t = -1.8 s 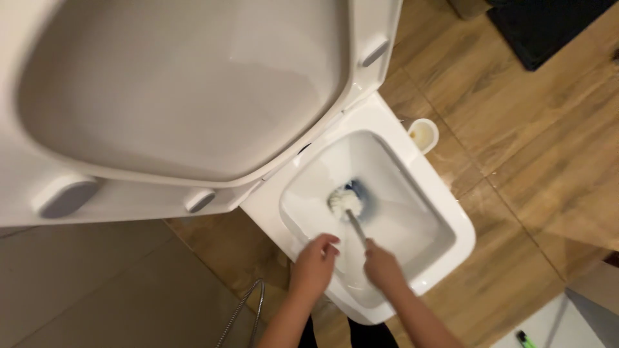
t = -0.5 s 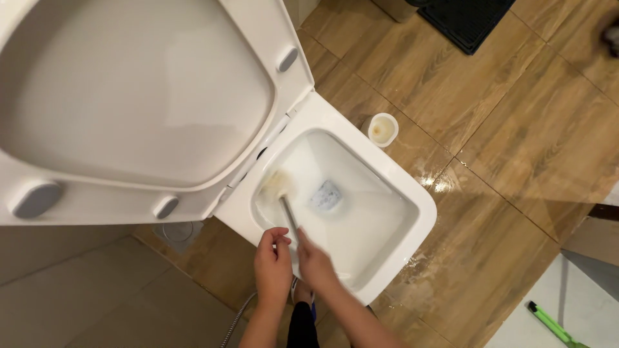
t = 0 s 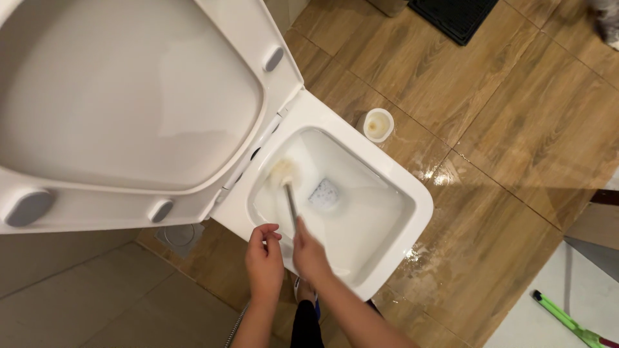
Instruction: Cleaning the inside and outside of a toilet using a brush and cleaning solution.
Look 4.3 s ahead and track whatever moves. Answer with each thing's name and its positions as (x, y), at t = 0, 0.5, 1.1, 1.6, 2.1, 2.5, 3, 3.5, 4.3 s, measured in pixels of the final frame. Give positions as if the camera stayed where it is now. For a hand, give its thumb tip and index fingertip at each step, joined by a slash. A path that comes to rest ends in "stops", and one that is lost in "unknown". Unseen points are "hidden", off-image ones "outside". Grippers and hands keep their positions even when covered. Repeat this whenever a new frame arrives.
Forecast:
white toilet brush with metal handle: (290, 198) (301, 253) (366, 265) (379, 259) (392, 240) (366, 208) (323, 167) (298, 215) (307, 233)
left hand: (271, 238)/(275, 232) (277, 233)/(281, 227) (279, 242)/(283, 237) (295, 268)/(297, 260) (304, 274)/(308, 269) (310, 262)/(315, 256) (295, 248)/(299, 243) (287, 247)/(292, 241) (289, 242)/(294, 238)
right hand: (297, 244)/(299, 220) (330, 295)/(322, 267) (418, 275)/(407, 256) (409, 268)/(403, 254) (406, 249)/(409, 256) (371, 247)/(374, 232) (337, 206)/(337, 187) (325, 248)/(314, 225) (327, 273)/(321, 254)

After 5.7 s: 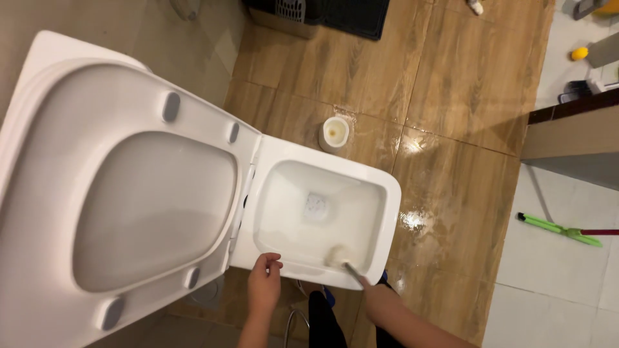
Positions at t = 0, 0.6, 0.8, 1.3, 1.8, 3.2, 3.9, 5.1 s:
white toilet brush with metal handle: (353, 272) (357, 256) (302, 252) (335, 225) (323, 220) (296, 218) (303, 194) (339, 195)
left hand: (273, 265)/(276, 259) (288, 259)/(290, 254) (292, 255)/(294, 251) (298, 243)/(300, 239) (307, 236)/(308, 231) (300, 250)/(302, 247) (309, 251)/(311, 246) (309, 247)/(310, 244)
right hand: (372, 299)/(363, 273) (359, 276)/(346, 254) (337, 273)/(324, 252) (344, 242)/(335, 228) (335, 236)/(332, 238) (322, 228)/(311, 217) (322, 215)/(317, 205) (361, 217)/(355, 204)

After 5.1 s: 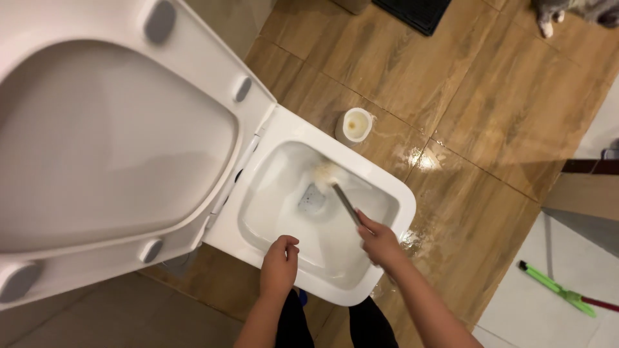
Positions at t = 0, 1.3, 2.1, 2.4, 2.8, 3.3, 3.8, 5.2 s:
white toilet brush with metal handle: (341, 197) (321, 216) (301, 214) (323, 210) (321, 222) (334, 257) (322, 276) outside
left hand: (292, 246)/(294, 243) (302, 242)/(303, 238) (298, 238)/(299, 233) (299, 237)/(300, 233) (300, 255)/(300, 249) (329, 284)/(327, 279) (328, 325)/(321, 307) outside
right hand: (359, 229)/(356, 212) (332, 234)/(331, 225) (320, 227)/(315, 216) (336, 221)/(331, 215) (353, 241)/(335, 222) (358, 273)/(349, 252) (328, 273)/(326, 263) outside

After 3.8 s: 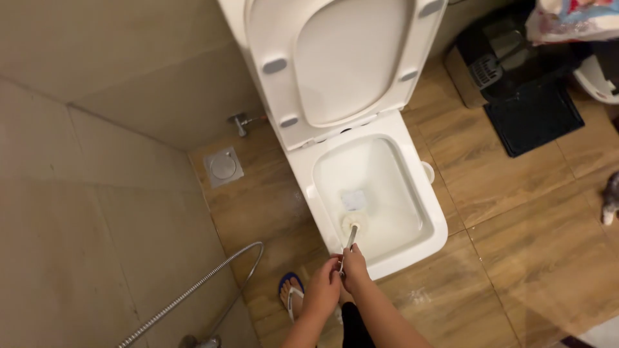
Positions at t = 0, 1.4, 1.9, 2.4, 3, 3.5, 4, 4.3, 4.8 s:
white toilet brush with metal handle: (351, 238) (353, 315) (353, 315) (353, 315) (361, 213) stops
chrome bidet sprayer with hose: hidden outside outside outside (406, 243) (403, 241) (402, 227) stops
left hand: (338, 269)/(338, 256) outside outside outside (361, 237)/(361, 234) (356, 238)/(348, 230) (355, 252)/(344, 238) (352, 254)/(342, 237) (346, 251)/(341, 240)
right hand: (346, 248)/(346, 243) outside outside outside (390, 245)/(391, 248) (390, 238)/(394, 247) (390, 221)/(393, 233) stops

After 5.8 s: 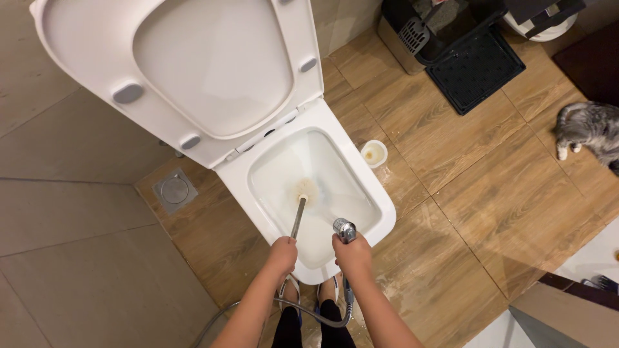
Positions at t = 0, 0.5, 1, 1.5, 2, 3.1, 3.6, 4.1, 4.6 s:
white toilet brush with metal handle: (299, 215) (302, 215) (306, 215) (304, 217) (305, 213) (298, 243) (240, 285) outside outside
chrome bidet sprayer with hose: (345, 237) (351, 230) (344, 228) (352, 228) (354, 235) (351, 232) (309, 239) (67, 312) outside
left hand: (293, 240)/(298, 246) (294, 243)/(292, 242) (290, 247)/(290, 237) (285, 254)/(286, 235) (291, 246)/(289, 233) (288, 275)/(290, 272) (245, 330)/(240, 318) outside outside
right hand: (334, 235)/(339, 244) (341, 227)/(345, 236) (334, 226)/(340, 236) (341, 227)/(346, 236) (343, 233)/(347, 242) (337, 243)/(343, 242) (299, 274)/(297, 245) outside outside

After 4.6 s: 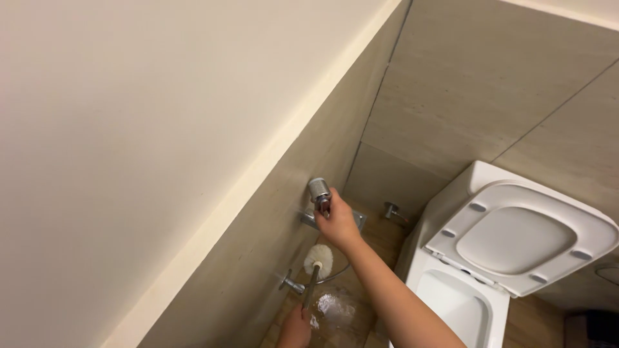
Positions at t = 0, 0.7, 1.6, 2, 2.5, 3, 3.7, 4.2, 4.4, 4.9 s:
white toilet brush with metal handle: (313, 279) (334, 338) outside outside outside outside outside outside outside outside
chrome bidet sprayer with hose: (322, 198) (292, 191) hidden hidden hidden hidden hidden hidden hidden hidden
left hand: (305, 311)/(305, 310) outside outside outside outside outside outside outside outside outside
right hand: (316, 212)/(319, 196) (361, 342)/(358, 347) outside outside outside outside outside outside outside outside

